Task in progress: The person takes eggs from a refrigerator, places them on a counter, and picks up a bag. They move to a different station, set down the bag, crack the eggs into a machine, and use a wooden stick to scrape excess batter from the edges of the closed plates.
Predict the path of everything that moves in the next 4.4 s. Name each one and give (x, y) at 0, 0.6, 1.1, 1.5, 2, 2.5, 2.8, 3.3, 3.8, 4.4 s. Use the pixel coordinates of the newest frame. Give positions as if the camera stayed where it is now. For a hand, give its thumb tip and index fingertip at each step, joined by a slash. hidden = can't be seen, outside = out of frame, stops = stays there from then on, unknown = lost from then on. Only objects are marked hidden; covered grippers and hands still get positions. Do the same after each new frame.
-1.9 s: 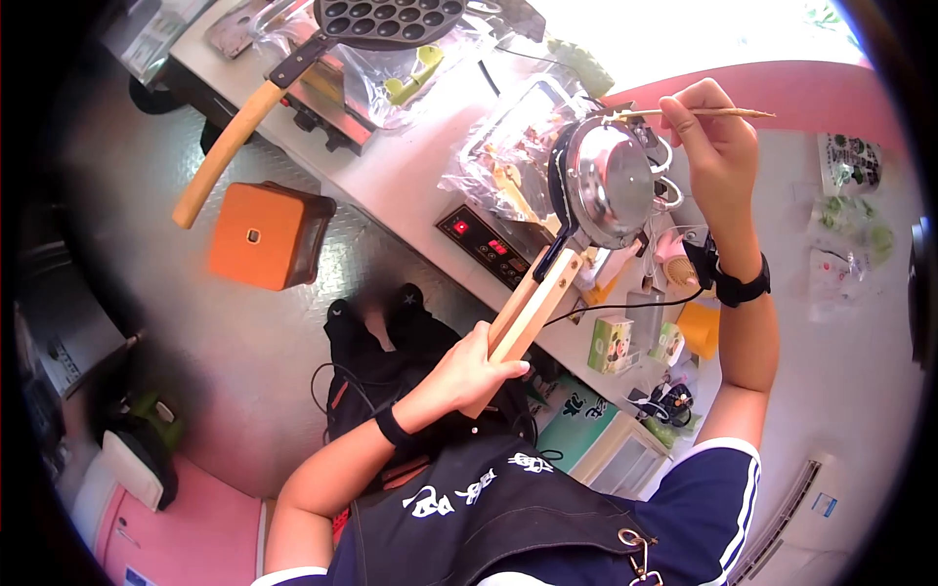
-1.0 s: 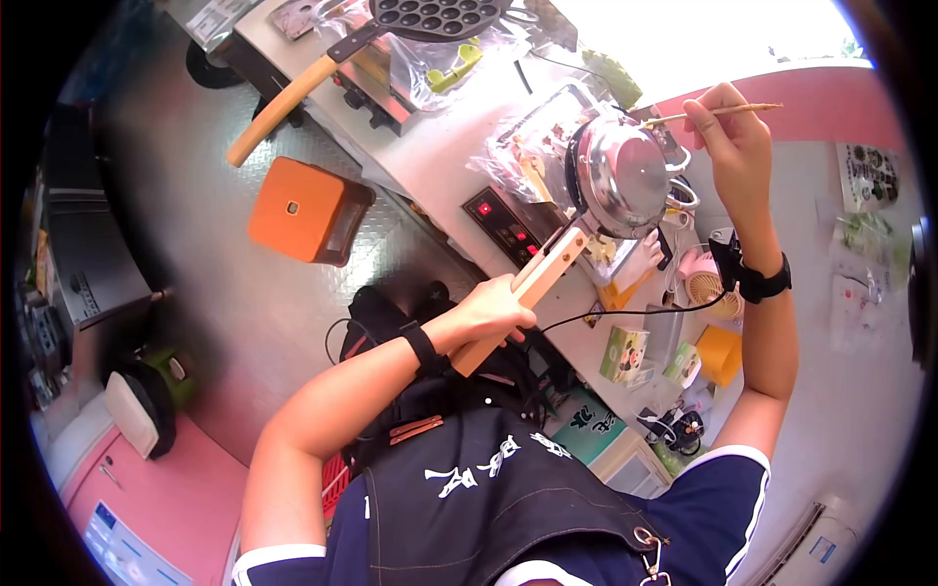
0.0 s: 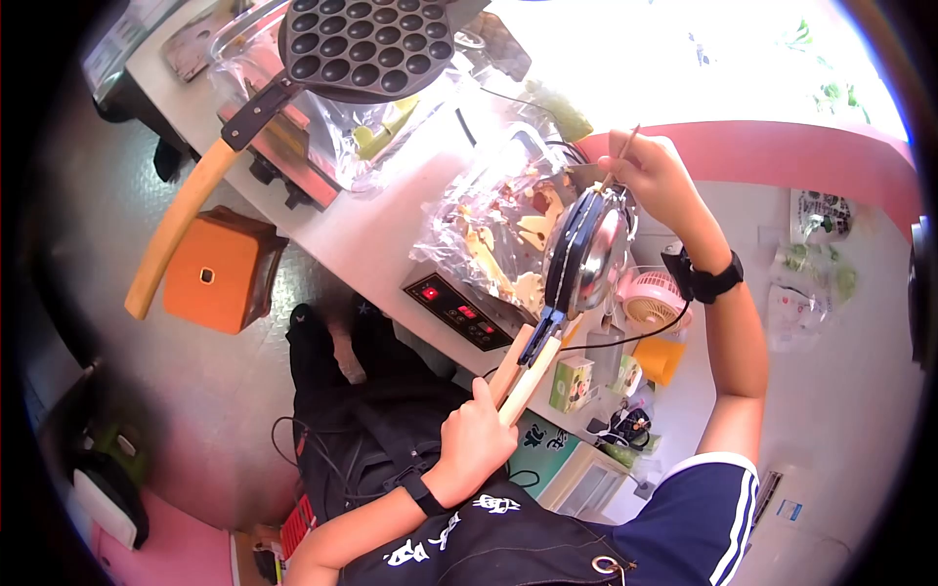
round silver waffle iron with wooden handles: (586, 255) (586, 255) (587, 256) (587, 256) (576, 267) (576, 268) (575, 274) (570, 281) (591, 233) (587, 257)
thin wooden stick: (621, 155) (615, 151) (630, 143) (627, 147) (584, 171) (596, 181) (591, 199) (593, 213) (538, 284) (665, 182)
right hand: (605, 159)/(612, 157) (599, 152)/(611, 158) (613, 143)/(632, 155) (602, 152)/(627, 163) (559, 183)/(585, 190) (572, 187)/(600, 196) (571, 221)/(594, 219) (576, 232)/(582, 222) (540, 295)/(544, 290) (651, 168)/(659, 186)

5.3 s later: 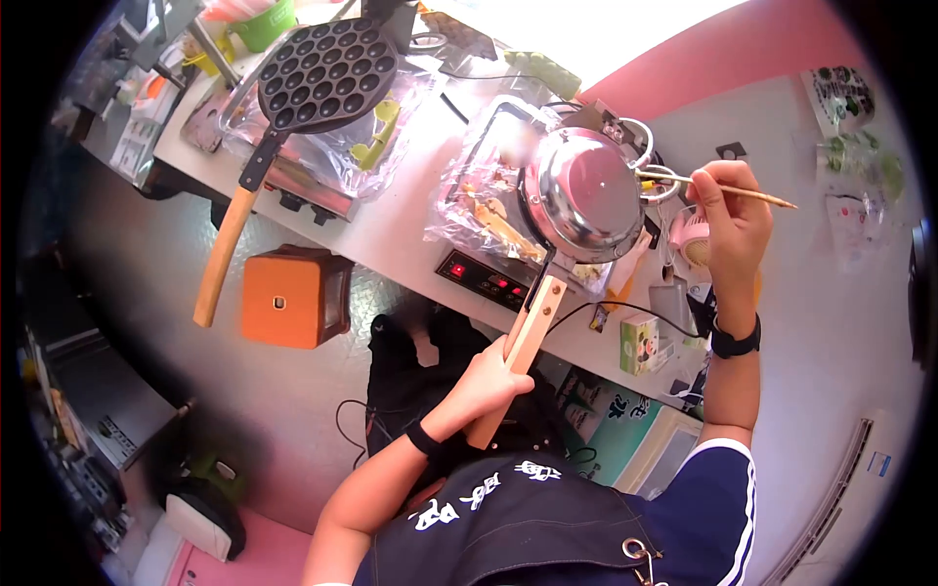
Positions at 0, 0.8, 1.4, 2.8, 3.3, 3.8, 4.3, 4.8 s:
round silver waffle iron with wooden handles: (580, 201) (610, 215) (606, 209) (607, 262) (614, 249) (566, 198) (518, 203) (549, 197)
thin wooden stick: (715, 188) (678, 284) (694, 255) (575, 450) (592, 446) (647, 311) (663, 265) (658, 283)
left hand: (525, 376)/(511, 345) (516, 384)/(520, 368) (527, 382)/(526, 367) (528, 373)/(518, 372) (523, 370)/(514, 373) (527, 381)/(519, 368) (518, 385)/(505, 365) (521, 382)/(514, 366)
right hand: (699, 167)/(700, 173) (686, 273)/(676, 270) (695, 244)/(693, 241) (580, 443)/(565, 444) (596, 439)/(582, 442) (648, 306)/(637, 310) (666, 256)/(656, 269) (660, 277)/(646, 291)

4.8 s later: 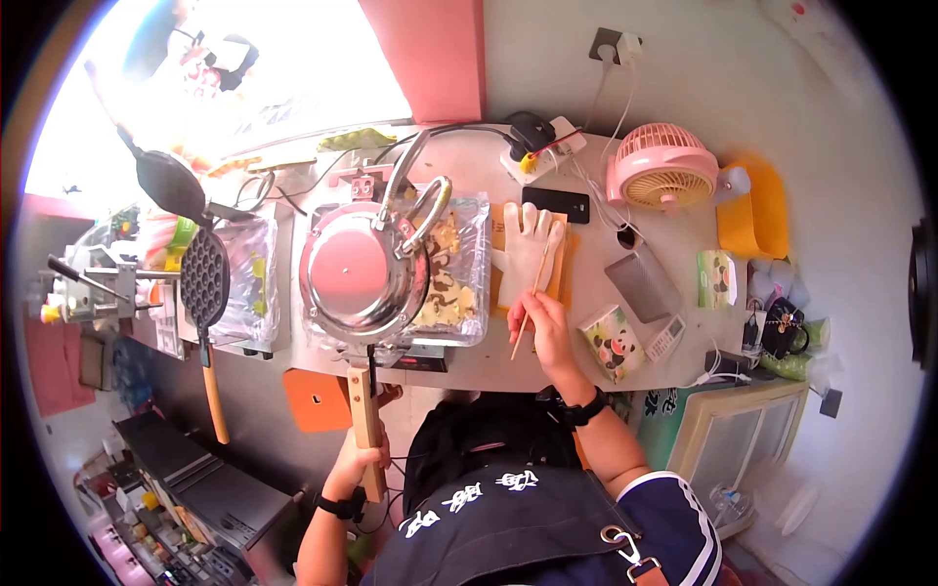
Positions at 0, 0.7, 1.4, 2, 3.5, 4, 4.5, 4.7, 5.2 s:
round silver waffle iron with wooden handles: (362, 277) (343, 343) (339, 363) (345, 334) (347, 334) (345, 347) (344, 356) (346, 352) (364, 335)
thin wooden stick: (532, 294) (410, 463) (419, 477) (410, 462) (418, 470) (415, 471) (412, 469) (415, 471) (435, 469)
left hand: (381, 451)/(380, 436) (396, 446)/(393, 448) (401, 438)/(399, 432) (378, 424)/(375, 429) (379, 426)/(380, 428) (378, 431)/(376, 437) (377, 439)/(375, 439) (381, 437)/(378, 433) (359, 417)/(375, 421)
right hand: (528, 288)/(519, 312) (386, 479)/(411, 477) (380, 476)/(409, 466) (388, 479)/(407, 472) (402, 489)/(414, 485) (401, 490)/(412, 486) (401, 490)/(413, 487) (404, 490)/(416, 488) (421, 488)/(437, 492)

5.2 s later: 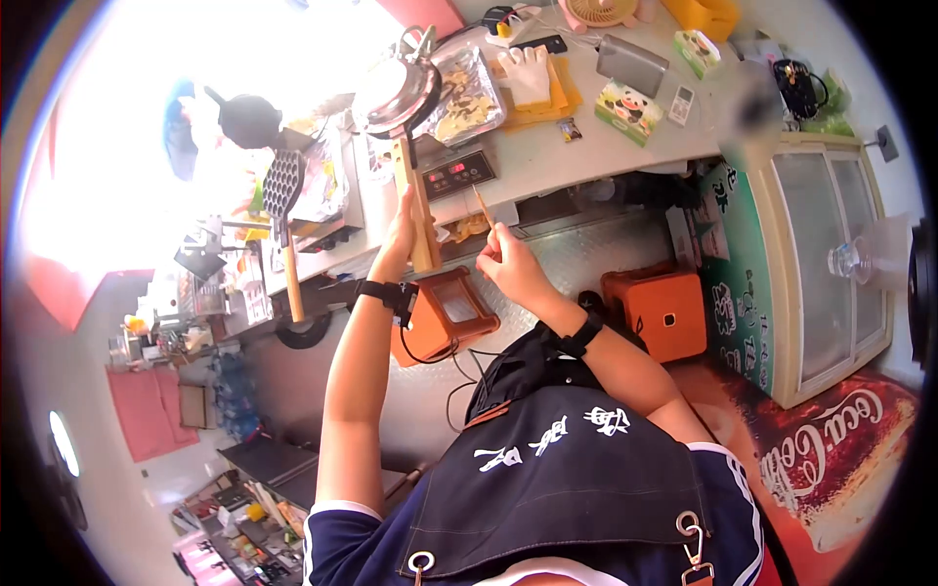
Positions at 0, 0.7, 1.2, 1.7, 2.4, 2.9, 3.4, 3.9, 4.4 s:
round silver waffle iron with wooden handles: (397, 103) (419, 96) (415, 97) (410, 99) (397, 99) (393, 108) (397, 116) stops
thin wooden stick: (485, 212) (550, 191) (549, 185) (537, 176) (492, 139) (459, 124) (447, 128) stops
left hand: (407, 183)/(431, 217) (424, 222)/(423, 226) (411, 189)/(419, 222) (407, 189)/(422, 222) (412, 189)/(426, 217) (415, 185)/(427, 214) (406, 191)/(427, 214) stops
right hand: (480, 252)/(495, 247) (539, 225)/(555, 225) (539, 221)/(557, 220) (532, 198)/(537, 211) (483, 129)/(471, 143) (455, 119)/(452, 118) (436, 125)/(438, 125) stops

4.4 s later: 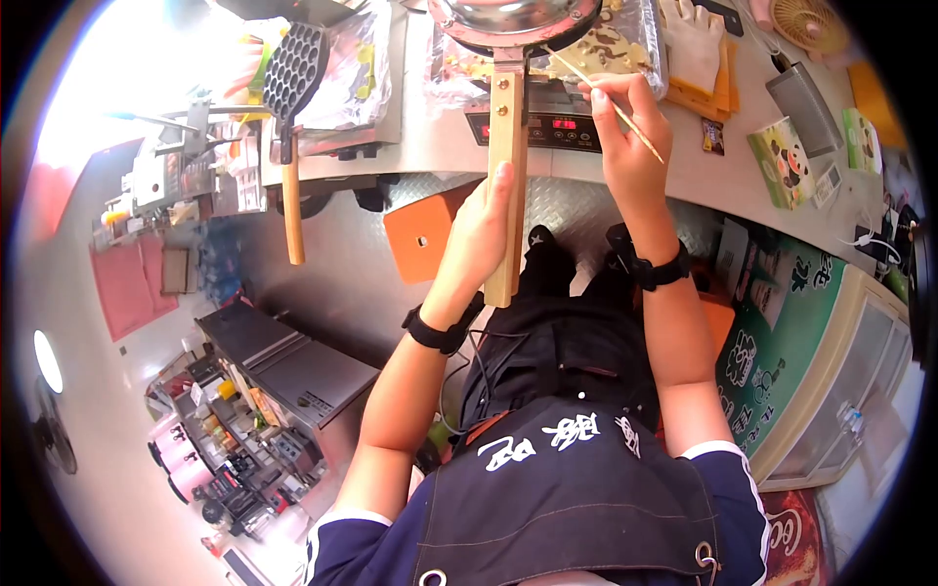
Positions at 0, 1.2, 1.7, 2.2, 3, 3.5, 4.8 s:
round silver waffle iron with wooden handles: (513, 25) (514, 28) (514, 27) (514, 30) (516, 29) (511, 15) (446, 10)
thin wooden stick: (604, 103) (611, 112) (609, 107) (617, 93) (601, 94) (609, 103) (400, 41)
left hand: (499, 160)/(514, 189) (505, 161)/(515, 184) (505, 162)/(521, 187) (508, 162)/(516, 197) (510, 159)/(517, 187) (512, 160)/(518, 183) (545, 168)/(518, 185)
right hand: (595, 88)/(599, 88) (598, 95)/(602, 96) (598, 95)/(600, 94) (598, 84)/(601, 82) (591, 76)/(595, 81) (603, 95)/(607, 94) (414, 44)/(401, 37)

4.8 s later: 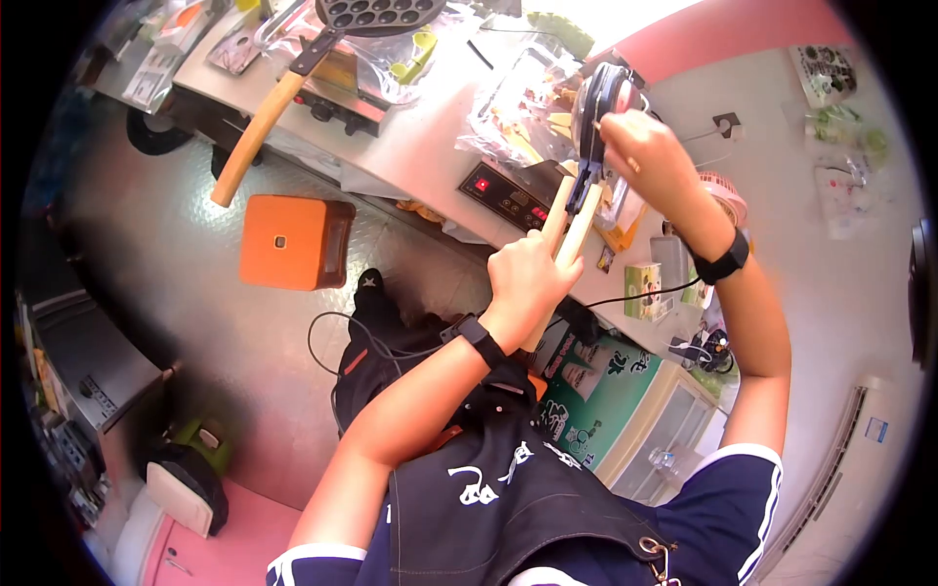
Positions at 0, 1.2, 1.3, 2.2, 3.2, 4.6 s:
round silver waffle iron with wooden handles: (599, 117) (597, 118) (596, 116) (578, 111) (584, 117) (592, 122)
thin wooden stick: (604, 129) (638, 210) (638, 205) (591, 71) (560, 91) (589, 99)
left hand: (581, 255)/(539, 252) (566, 247)/(546, 251) (568, 250)/(549, 246) (557, 254)/(565, 250) (572, 267)/(573, 246) (576, 268)/(572, 255)
right hand: (610, 140)/(612, 131) (636, 208)/(634, 197) (636, 203)/(634, 192) (585, 69)/(581, 68) (559, 81)/(573, 81) (590, 89)/(597, 92)

